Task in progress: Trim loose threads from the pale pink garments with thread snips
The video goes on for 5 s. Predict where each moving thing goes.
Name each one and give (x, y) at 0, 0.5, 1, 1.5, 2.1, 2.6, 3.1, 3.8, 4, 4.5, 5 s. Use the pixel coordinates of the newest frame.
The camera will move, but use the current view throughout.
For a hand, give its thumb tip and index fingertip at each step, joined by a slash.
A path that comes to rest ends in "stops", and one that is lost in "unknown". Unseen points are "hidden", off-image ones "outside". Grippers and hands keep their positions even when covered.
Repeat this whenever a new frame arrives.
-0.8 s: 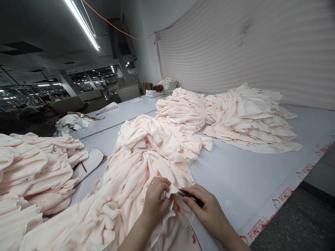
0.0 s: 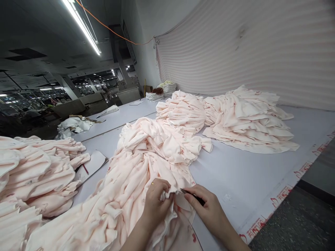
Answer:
black thread snips: (194, 196) (190, 194) (185, 189) (185, 194) (189, 193) (190, 189) (197, 171) (205, 175) (201, 175) (189, 201) (187, 203)
bunch of pale pink garments: (141, 183) (140, 183) (140, 184) (138, 184) (141, 184) (142, 183) (147, 179) (144, 175) (143, 175) (141, 178) (140, 179)
left hand: (169, 192)/(168, 196) (174, 190)/(172, 194) (173, 193)/(174, 187) (170, 188)/(172, 187) (174, 192)/(179, 191) (166, 184)/(169, 185) unknown
right hand: (186, 194)/(181, 193) (184, 193)/(181, 188) (178, 185)/(175, 188) (179, 193)/(175, 190) (182, 191)/(177, 192) (187, 186)/(184, 190) (189, 174)/(187, 174) (201, 173)/(199, 171) (198, 175)/(197, 174) (184, 199)/(179, 201) (181, 203)/(176, 205)

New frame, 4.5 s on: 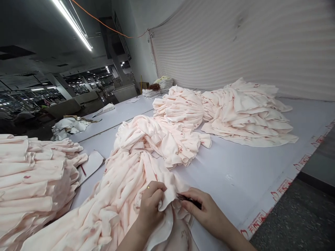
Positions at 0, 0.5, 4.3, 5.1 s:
black thread snips: (189, 201) (187, 203) hidden (209, 172)
bunch of pale pink garments: (139, 180) (138, 181) (103, 197) (143, 174)
left hand: (165, 196)/(162, 206) (166, 196)/(163, 205) (88, 201)/(77, 206) (159, 199)/(163, 186)

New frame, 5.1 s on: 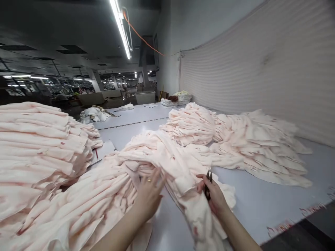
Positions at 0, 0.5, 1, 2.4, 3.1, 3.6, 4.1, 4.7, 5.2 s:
black thread snips: (208, 184) (232, 209) (229, 228) (224, 236) (232, 238) (244, 243) (221, 219) (217, 248) (229, 229)
bunch of pale pink garments: (149, 167) (158, 175) (158, 178) (153, 173) (154, 173) (157, 171) (156, 170) (151, 173) (150, 172)
left hand: (157, 193)/(163, 183) (190, 192)/(192, 202) (202, 225)/(206, 211) (209, 229)/(210, 231) (190, 212)/(191, 212) (195, 214)/(196, 216) (180, 206)/(179, 203) (176, 209)/(174, 210) (201, 247)/(195, 230)
right hand: (204, 174)/(198, 175) (221, 202)/(213, 198) (216, 221)/(210, 224) (214, 227)/(210, 228) (222, 232)/(216, 224) (230, 234)/(222, 226) (214, 217)/(211, 213) (200, 247)/(195, 232) (214, 221)/(212, 220)

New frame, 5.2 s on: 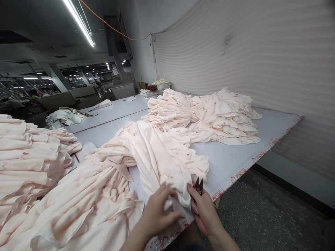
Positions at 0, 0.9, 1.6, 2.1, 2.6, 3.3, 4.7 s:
black thread snips: (199, 187) (204, 192) (205, 186) (198, 194) (195, 192) (200, 182) (177, 185)
left hand: (179, 206)/(175, 195) (181, 187)/(184, 186) (184, 188)/(185, 192) (187, 192)/(191, 195) (139, 167)/(135, 166) (169, 188)/(171, 189) (170, 186)/(171, 180)
right hand: (188, 184)/(188, 185) (191, 188)/(189, 179) (193, 184)/(194, 184) (190, 193)/(185, 188) (197, 192)/(192, 186) (195, 180)/(197, 181) (173, 184)/(169, 182)

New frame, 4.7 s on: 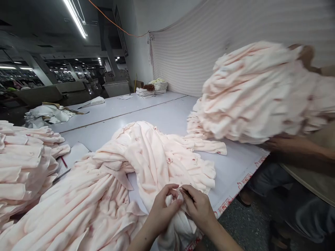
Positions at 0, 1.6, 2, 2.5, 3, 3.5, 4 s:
black thread snips: (187, 195) (199, 192) (205, 183) (209, 196) (208, 197) (207, 197) (202, 195)
bunch of pale pink garments: (128, 171) (132, 168) (137, 169) stops
left hand: (180, 197)/(180, 190) (145, 183)/(147, 185) (194, 204)/(189, 182) (179, 195)/(184, 194) (178, 198)/(184, 198) (181, 197)/(184, 196) (184, 191)/(189, 189)
right hand: (183, 193)/(178, 191) (202, 195)/(198, 191) (199, 179)/(201, 190) (203, 195)/(198, 189) (201, 194)/(196, 195) (197, 196)/(194, 190) (195, 194)/(190, 188)

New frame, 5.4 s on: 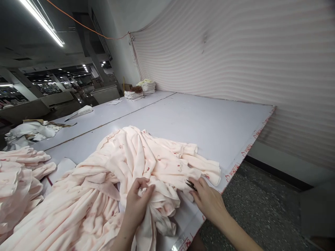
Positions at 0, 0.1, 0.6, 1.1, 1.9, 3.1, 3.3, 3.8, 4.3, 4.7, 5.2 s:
black thread snips: (192, 185) (193, 187) (198, 192) (191, 191) (185, 188) (198, 171) (189, 172) (191, 172) (197, 178) (187, 193) (182, 181)
left hand: (153, 186)/(146, 192) (142, 183)/(135, 187) (169, 196)/(174, 190) (166, 200)/(168, 202) (170, 191)/(172, 190) (150, 196)/(150, 185) (174, 199)/(177, 187) (164, 193)/(165, 191) (168, 196)/(172, 196) (168, 198)/(174, 195) (169, 188)/(171, 190)
right hand: (193, 191)/(188, 181) (193, 186)/(190, 185) (185, 192)/(183, 184) (186, 194)/(184, 186) (177, 189)/(176, 188) (191, 171)/(192, 175) (182, 172)/(181, 174) (183, 174)/(183, 178) (189, 178)/(191, 177) (182, 194)/(178, 193) (178, 183)/(177, 181)

